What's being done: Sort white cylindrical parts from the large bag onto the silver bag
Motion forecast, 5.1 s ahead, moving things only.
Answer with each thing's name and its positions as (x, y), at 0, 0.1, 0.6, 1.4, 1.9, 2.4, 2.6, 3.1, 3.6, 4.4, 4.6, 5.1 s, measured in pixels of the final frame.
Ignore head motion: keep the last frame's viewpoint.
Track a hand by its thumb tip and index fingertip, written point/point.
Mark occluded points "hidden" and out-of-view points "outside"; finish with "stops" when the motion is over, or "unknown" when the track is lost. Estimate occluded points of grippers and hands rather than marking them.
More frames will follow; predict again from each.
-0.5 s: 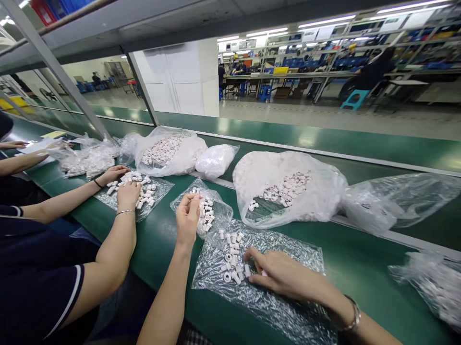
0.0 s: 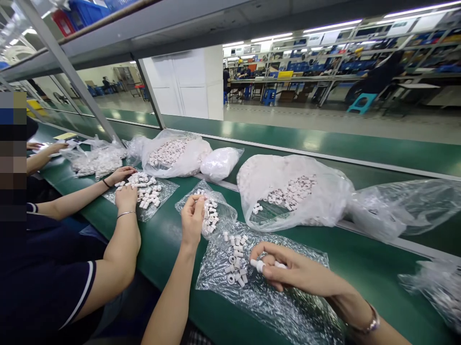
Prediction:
small clear bag of white parts: (211, 212) (210, 212) (198, 210) (209, 212) (209, 213) (210, 213) (209, 213) (209, 213) (209, 214) (209, 214) (209, 214) (204, 209)
handful of white cylindrical parts: (264, 265) (259, 254) (203, 202) hidden hidden hidden hidden hidden hidden hidden hidden hidden
handful of white cylindrical parts: hidden hidden hidden (244, 241) (244, 273) (266, 256) (254, 271) (259, 264) (236, 286) (244, 276) (246, 275) hidden
right hand: (262, 267)/(252, 263) (259, 254)/(249, 255) (206, 212)/(201, 210) (247, 243)/(246, 241) (247, 279)/(245, 269) (262, 249)/(254, 260) (241, 273)/(245, 275) (256, 258)/(260, 273) (231, 286)/(228, 284) (238, 273)/(235, 277) (240, 267)/(236, 272) unknown

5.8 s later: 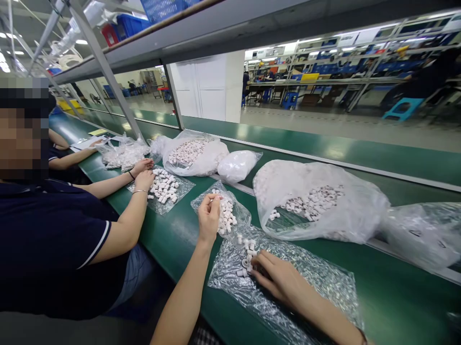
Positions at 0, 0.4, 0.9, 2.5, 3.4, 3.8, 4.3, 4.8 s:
handful of white cylindrical parts: (250, 265) (253, 268) (272, 265) (255, 262) (218, 208) hidden hidden hidden
right hand: (255, 269)/(254, 268) (254, 268)/(255, 272) (255, 259)/(253, 263) (250, 262)/(250, 259) (215, 210)/(214, 213) (259, 221)/(255, 223) (257, 250)/(259, 256) (253, 250)/(252, 240)

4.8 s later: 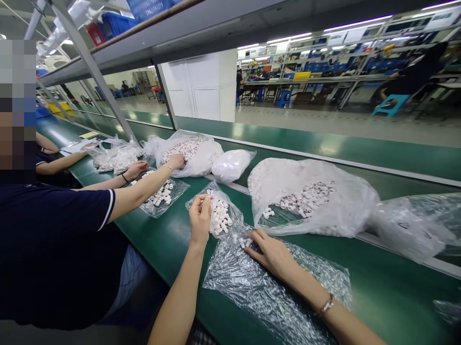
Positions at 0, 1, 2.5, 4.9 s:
handful of white cylindrical parts: (247, 242) (262, 244) hidden hidden
left hand: (209, 197)/(212, 201) (208, 197)/(210, 200) (216, 203)/(212, 202) (167, 190)/(167, 179)
right hand: (247, 249)/(247, 239) (254, 230)/(248, 243) (215, 226)/(218, 216) (254, 258)/(238, 237)

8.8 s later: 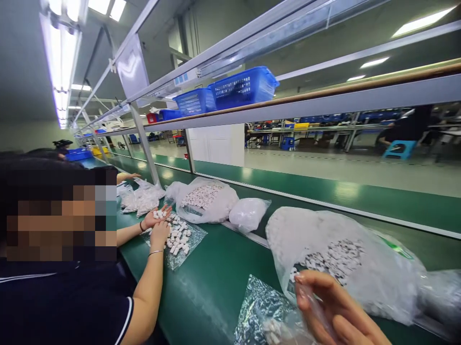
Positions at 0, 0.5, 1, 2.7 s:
small clear bag of white parts: hidden hidden (285, 300) (301, 343)

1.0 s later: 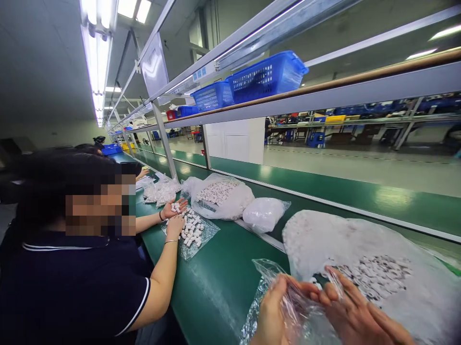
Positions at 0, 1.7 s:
small clear bag of white parts: (299, 311) outside
left hand: (277, 267)/(289, 277) (327, 326)/(320, 328)
right hand: (357, 294)/(326, 270) outside

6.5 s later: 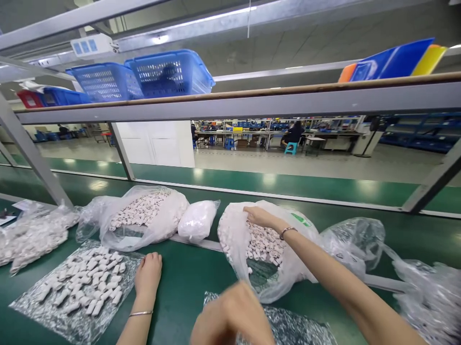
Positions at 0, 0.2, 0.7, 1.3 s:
left hand: (206, 265)/(213, 252) (285, 280)/(288, 256) (236, 252)/(233, 240) (264, 231)/(254, 219)
right hand: (245, 218)/(244, 214) (246, 205)/(247, 202) (259, 217)/(256, 207) (280, 320)/(265, 303)

